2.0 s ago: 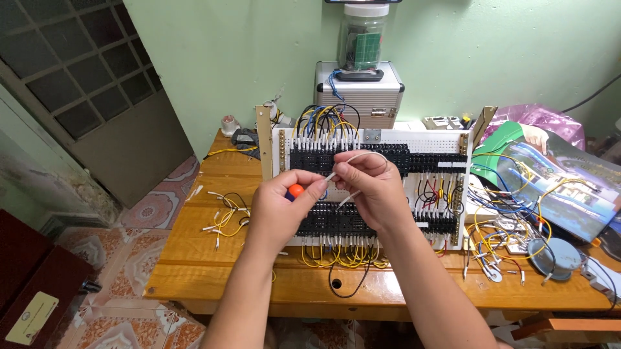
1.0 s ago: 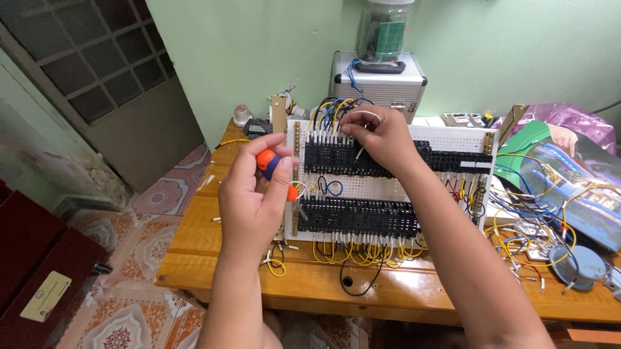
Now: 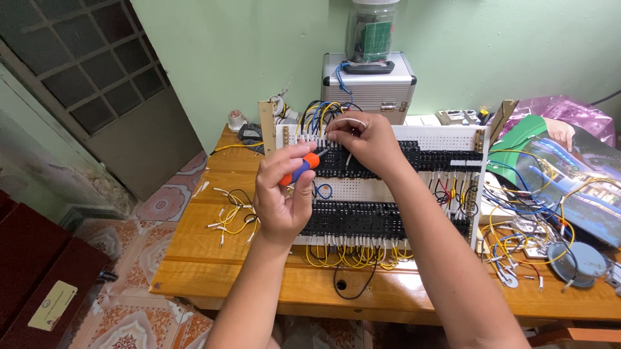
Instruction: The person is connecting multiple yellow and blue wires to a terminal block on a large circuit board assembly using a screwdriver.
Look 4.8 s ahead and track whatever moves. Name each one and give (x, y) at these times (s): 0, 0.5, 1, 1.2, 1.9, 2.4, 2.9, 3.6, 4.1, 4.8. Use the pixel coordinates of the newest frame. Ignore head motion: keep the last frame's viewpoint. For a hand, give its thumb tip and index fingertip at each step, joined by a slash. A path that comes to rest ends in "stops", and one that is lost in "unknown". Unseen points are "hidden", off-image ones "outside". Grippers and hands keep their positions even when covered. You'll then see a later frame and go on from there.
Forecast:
orange and blue screwdriver: (301, 170) (337, 175) (319, 176) (323, 173) (323, 174) (314, 171) (311, 172) stops
left hand: (312, 171)/(299, 161) (350, 193)/(369, 173) (324, 177)/(327, 156) (332, 177)/(332, 152) (334, 182)/(329, 151) (322, 180)/(322, 150) (326, 177)/(314, 153) (320, 178)/(313, 152) (328, 176)/(316, 157) (325, 176)/(316, 158)

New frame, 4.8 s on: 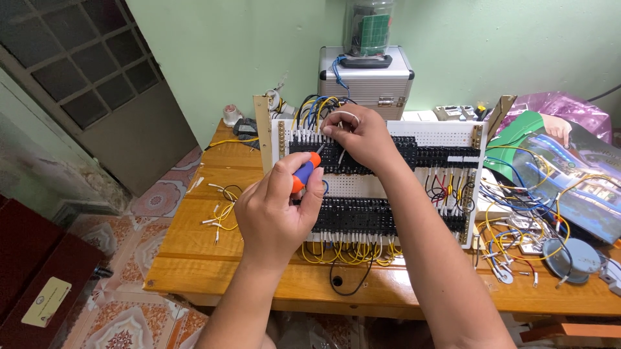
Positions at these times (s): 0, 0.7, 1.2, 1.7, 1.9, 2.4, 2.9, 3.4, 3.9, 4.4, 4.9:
orange and blue screwdriver: (304, 172) (312, 176) (310, 169) (320, 166) (330, 160) (315, 156) (309, 161) (312, 170) (316, 168) (320, 167) (324, 165)
left hand: (319, 171)/(309, 153) (324, 176)/(318, 162) (316, 179)/(314, 143) (336, 179)/(329, 170) (346, 175)/(356, 152) (325, 158)/(313, 130) (325, 162)/(292, 120) (321, 184)/(311, 145) (332, 180)/(347, 168) (320, 186)/(338, 166) (331, 189)/(349, 176)

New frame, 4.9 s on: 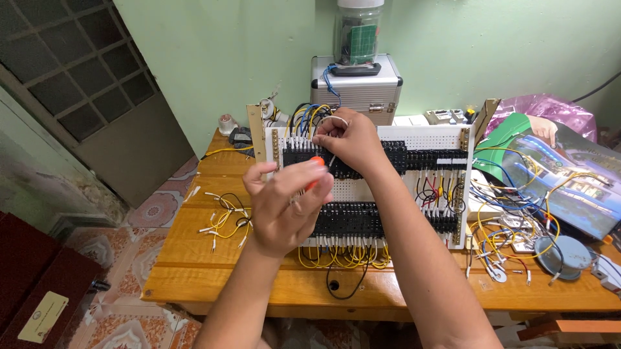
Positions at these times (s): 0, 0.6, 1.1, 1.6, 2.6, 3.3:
orange and blue screwdriver: (314, 172) (308, 169) (312, 174) (305, 182) (310, 178) (304, 179)
left hand: (322, 194)/(339, 181) (304, 193)/(312, 177) (316, 193)/(327, 183) (319, 196)/(323, 191) (325, 203)/(331, 184) (315, 194)/(323, 187)

